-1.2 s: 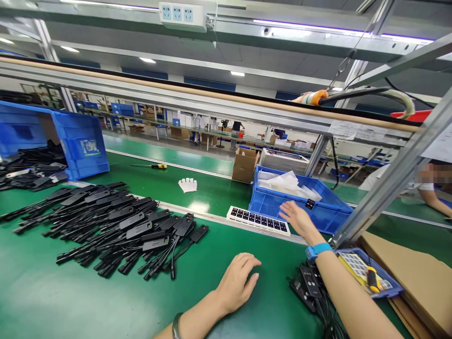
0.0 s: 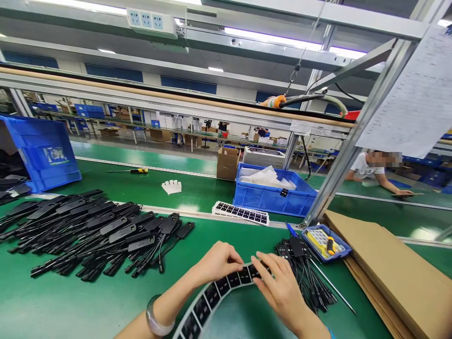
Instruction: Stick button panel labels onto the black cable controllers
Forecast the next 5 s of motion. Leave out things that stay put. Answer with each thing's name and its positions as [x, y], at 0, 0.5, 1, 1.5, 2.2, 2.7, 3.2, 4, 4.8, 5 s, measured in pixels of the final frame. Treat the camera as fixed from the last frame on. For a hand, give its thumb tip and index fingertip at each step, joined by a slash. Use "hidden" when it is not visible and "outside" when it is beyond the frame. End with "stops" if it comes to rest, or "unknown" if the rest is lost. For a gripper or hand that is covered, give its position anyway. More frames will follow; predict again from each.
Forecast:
white sheet of black button labels: [214, 294] [206, 323] [205, 331] [205, 329] [206, 327] [204, 333] [215, 318] [218, 322] [226, 316] [226, 315]
left hand: [246, 268]/[247, 270] outside outside outside/[239, 336] outside/[238, 338] outside [217, 330]/outside [209, 333]/outside [195, 333]/outside outside
right hand: [260, 274]/[252, 263] outside outside [263, 329]/outside [272, 329]/outside [268, 325]/[265, 338] [263, 330]/[258, 338] [243, 330]/outside [215, 334]/outside [212, 333]/outside

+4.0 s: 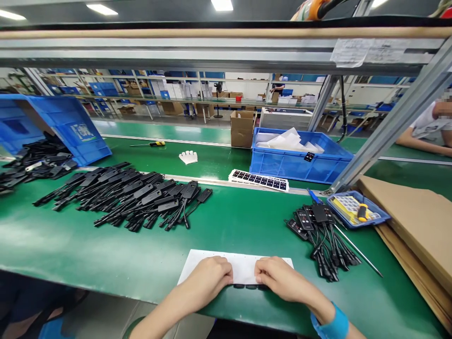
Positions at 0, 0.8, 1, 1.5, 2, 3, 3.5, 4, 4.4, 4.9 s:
white sheet of black button labels: [237, 268] [244, 265] [245, 264] [247, 265] [247, 265] hidden hidden [240, 255] [240, 244] [248, 250]
left hand: [230, 275]/[227, 285] [218, 274]/[216, 283] [208, 278]/[205, 287] [196, 269]/[197, 279] [189, 277]/[198, 280] [219, 278]/[219, 275] [213, 275]/[210, 266] [201, 262]/[197, 255] [200, 245]/[200, 232] [206, 235]/[203, 223]
right hand: [260, 276]/[262, 285] [235, 276]/[232, 280] stops

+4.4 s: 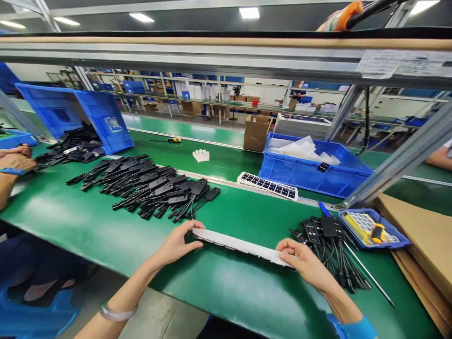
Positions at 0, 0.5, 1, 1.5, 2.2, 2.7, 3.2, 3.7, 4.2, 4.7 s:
white sheet of black button labels: [242, 247] [250, 255] [249, 207] stops
black cable controller: [198, 186] [198, 186] [200, 189] [248, 218] [266, 241] [267, 242] [267, 243] [263, 239] [260, 236] [318, 228]
black button panel label: hidden [295, 272] [268, 202] [280, 225] [267, 240] [267, 241] [268, 242] [263, 238] [260, 234] hidden
black button panel label: hidden [282, 265] [266, 199] stops
black button panel label: hidden [269, 258] [259, 199] stops
black button panel label: hidden [256, 255] [256, 203] stops
black button panel label: hidden [245, 251] [250, 206] stops
left hand: [203, 242]/[204, 229] [211, 233]/[209, 221] [203, 199]/[196, 182] [254, 220]/[252, 218] [269, 251]/[269, 233] [270, 249]/[270, 233] [270, 250]/[271, 235] [259, 226]/[265, 230] [262, 229]/[263, 228] [252, 230]/[253, 215]
right hand: [279, 250]/[279, 254] [300, 257]/[299, 259] unknown

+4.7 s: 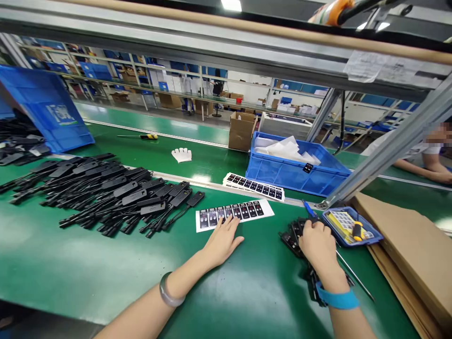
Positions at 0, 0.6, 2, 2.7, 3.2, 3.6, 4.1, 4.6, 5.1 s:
black cable controller: [196, 199] [196, 199] [251, 244] [253, 247] [253, 248] [246, 246] [247, 244] [288, 223] hidden
black button panel label: [258, 208] [262, 217] [255, 238] [255, 241] [255, 243] [250, 242] [244, 242] [293, 226] hidden
black button panel label: [251, 209] [251, 209] [251, 209] [251, 209] [251, 209] [251, 209] [251, 209] [251, 209] [251, 221]
left hand: [241, 237]/[241, 221] [237, 239]/[241, 229] [256, 258]/[253, 243] [257, 256]/[254, 247] [258, 258]/[252, 249] [244, 237]/[245, 245] [251, 242]/[249, 239] [245, 242]/[246, 222] [239, 242]/[242, 231]
right hand: [303, 232]/[306, 221] [272, 209]/[273, 211] [258, 234]/[260, 237] [257, 235]/[259, 238] [256, 235]/[260, 234] [244, 247]/[244, 230] [250, 241]/[246, 225] [288, 230]/[290, 214] [256, 211]/[255, 209]

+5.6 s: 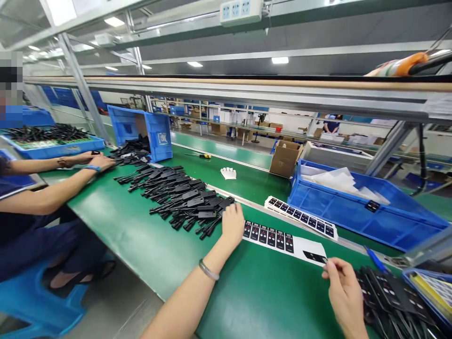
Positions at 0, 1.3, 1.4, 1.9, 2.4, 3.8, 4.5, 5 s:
black cable controller: [226, 203] [302, 274] [302, 275] [303, 275] [303, 275] [311, 248] [417, 292] [417, 292]
black button panel label: [315, 257] [307, 273] [307, 274] [305, 274] [306, 275] [313, 248] hidden hidden
black button panel label: [289, 243] [289, 243] [289, 243] [289, 243] [289, 243] [289, 243] [288, 241] [310, 257]
left hand: [242, 217]/[244, 209] [310, 298]/[304, 268] [310, 299]/[304, 268] [309, 293]/[304, 269] [310, 295]/[304, 272] [292, 258]/[293, 250] [264, 257]/[273, 249] [244, 216]/[242, 209]
right hand: [328, 258]/[328, 259] [311, 261]/[309, 262] [310, 261]/[308, 263] [308, 261]/[306, 263] [307, 262]/[306, 264] [314, 261]/[311, 243] [294, 235]/[292, 234] [324, 258]/[322, 261]

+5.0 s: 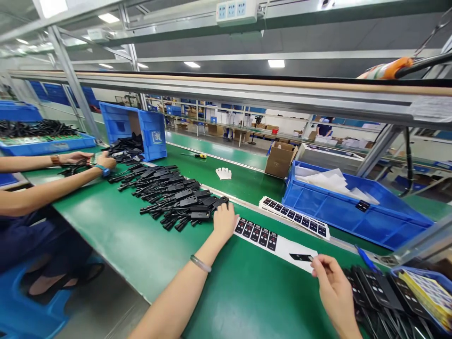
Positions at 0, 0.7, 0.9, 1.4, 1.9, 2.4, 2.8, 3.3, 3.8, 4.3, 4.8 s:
black cable controller: [230, 211] [287, 271] [293, 278] [296, 282] [296, 284] [292, 279] [285, 271] [314, 264] hidden hidden hidden
black button panel label: [302, 257] [301, 279] [298, 280] [298, 282] [298, 284] [293, 277] [286, 269] [314, 264] hidden hidden hidden
black button panel label: [272, 241] [272, 241] [272, 241] [272, 241] [272, 241] [272, 241] [272, 241] [272, 241] [273, 240] [298, 260] [304, 266]
left hand: [237, 216]/[235, 209] [299, 285]/[292, 272] [304, 299]/[296, 276] [306, 299]/[300, 280] [305, 299]/[300, 283] [296, 280]/[293, 277] [292, 268]/[290, 268] [286, 263]/[287, 255] [254, 258]/[259, 240] [209, 207]/[210, 201] [234, 203]/[229, 192]
right hand: [315, 258]/[314, 260] [309, 265]/[309, 268] [305, 267]/[306, 270] [303, 269]/[303, 272] [301, 268]/[302, 272] [291, 274]/[292, 262] [292, 270]/[285, 256] [317, 277]/[315, 257] [281, 236]/[278, 234] [311, 262]/[311, 263] [316, 266]/[314, 266]

